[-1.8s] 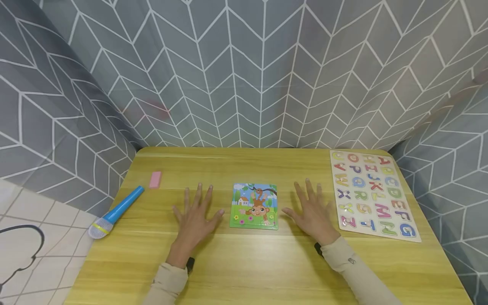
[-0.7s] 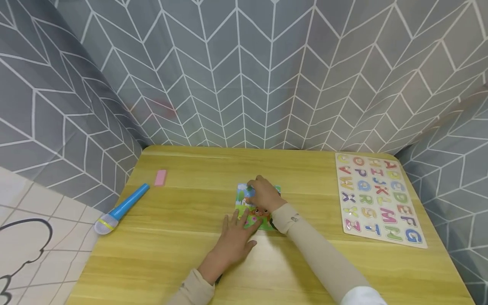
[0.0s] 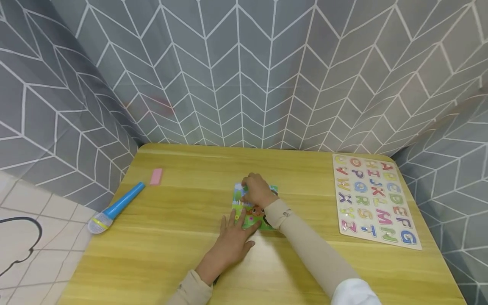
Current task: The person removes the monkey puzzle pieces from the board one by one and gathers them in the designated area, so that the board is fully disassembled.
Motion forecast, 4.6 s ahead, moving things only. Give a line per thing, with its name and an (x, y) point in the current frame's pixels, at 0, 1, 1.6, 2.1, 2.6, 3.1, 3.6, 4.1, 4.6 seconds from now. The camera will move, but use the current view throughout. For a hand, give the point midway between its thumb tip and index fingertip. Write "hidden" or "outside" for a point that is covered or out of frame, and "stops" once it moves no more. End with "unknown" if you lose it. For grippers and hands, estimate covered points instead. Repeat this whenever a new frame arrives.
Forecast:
puzzle piece with cloud and sky: (242, 192) (242, 192) (242, 192) (242, 192) (243, 191) (280, 193) (287, 198) (286, 199) hidden
left hand: (256, 235) (257, 234) (257, 234) (257, 234) (256, 234) (254, 235) (252, 232) (247, 213) (249, 198)
right hand: (239, 194) (240, 194) (239, 193) (238, 193) (242, 187) (278, 188) (286, 193) (285, 195) (264, 198)

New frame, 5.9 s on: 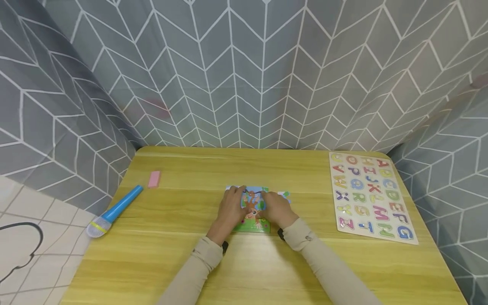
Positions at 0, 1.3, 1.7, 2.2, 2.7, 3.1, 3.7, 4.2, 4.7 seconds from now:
puzzle piece with branch and monkey tail: (251, 194) (250, 195) (249, 195) (248, 196) (267, 194) (297, 197) stops
left hand: (246, 199) (244, 199) (242, 200) (242, 203) (241, 205) (241, 207) (243, 208) (243, 211) (240, 216)
right hand: (256, 207) (251, 198) (251, 200) (252, 201) (274, 194) (302, 194) (307, 199) (306, 200) (300, 195)

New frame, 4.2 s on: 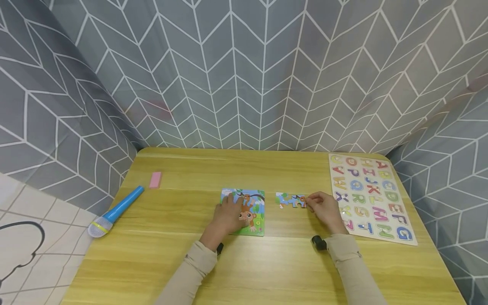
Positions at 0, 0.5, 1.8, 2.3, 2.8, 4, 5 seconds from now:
right hand: (306, 200) (300, 195) (250, 202) (249, 204) (247, 206) (247, 207) (245, 201)

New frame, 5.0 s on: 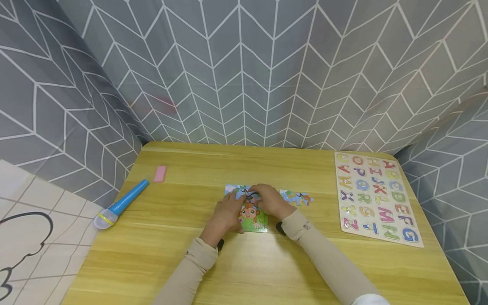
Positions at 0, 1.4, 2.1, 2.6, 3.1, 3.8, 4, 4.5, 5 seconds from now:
puzzle piece with curved branch and leaves: (255, 196) (287, 193) (319, 198) stops
right hand: (249, 199) (286, 189) (321, 192) (321, 194) (318, 195) (265, 203) (255, 206) (246, 211) (247, 211)

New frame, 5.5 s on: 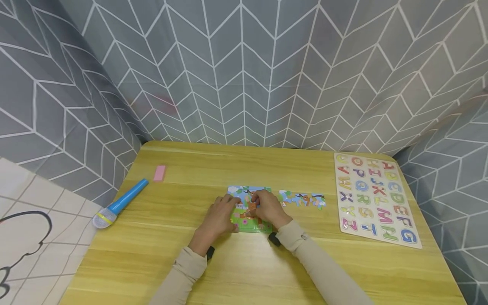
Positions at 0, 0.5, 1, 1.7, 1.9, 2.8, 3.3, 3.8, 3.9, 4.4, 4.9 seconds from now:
joined puzzle pieces with house and monkey head: (244, 208) (245, 208) (245, 207) (245, 208) (245, 208) (245, 210) (245, 209) (246, 208) (246, 208) (270, 209) (298, 213)
left hand: (238, 216) (238, 216) (238, 215) (238, 216) (238, 216) (236, 218) (234, 212) (233, 204) (235, 203) (258, 202) (280, 212)
right hand: (248, 210) (248, 210) (248, 210) (248, 209) (247, 209) (245, 208) (248, 204) (247, 203) (248, 201) (272, 203) (297, 207)

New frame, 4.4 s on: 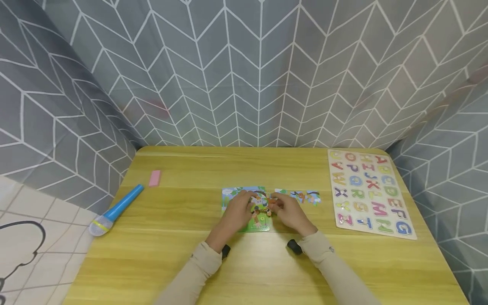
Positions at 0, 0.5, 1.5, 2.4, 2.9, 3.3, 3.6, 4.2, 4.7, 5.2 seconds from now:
joined puzzle pieces with house and monkey head: (261, 206) (289, 208) (298, 210) stops
left hand: (253, 202) (275, 210) (279, 209) (239, 211) (238, 212) (237, 213) (237, 213) (235, 214) (232, 214) unknown
right hand: (267, 202) (292, 205) (303, 211) (288, 210) (263, 210) (256, 211) (256, 211) stops

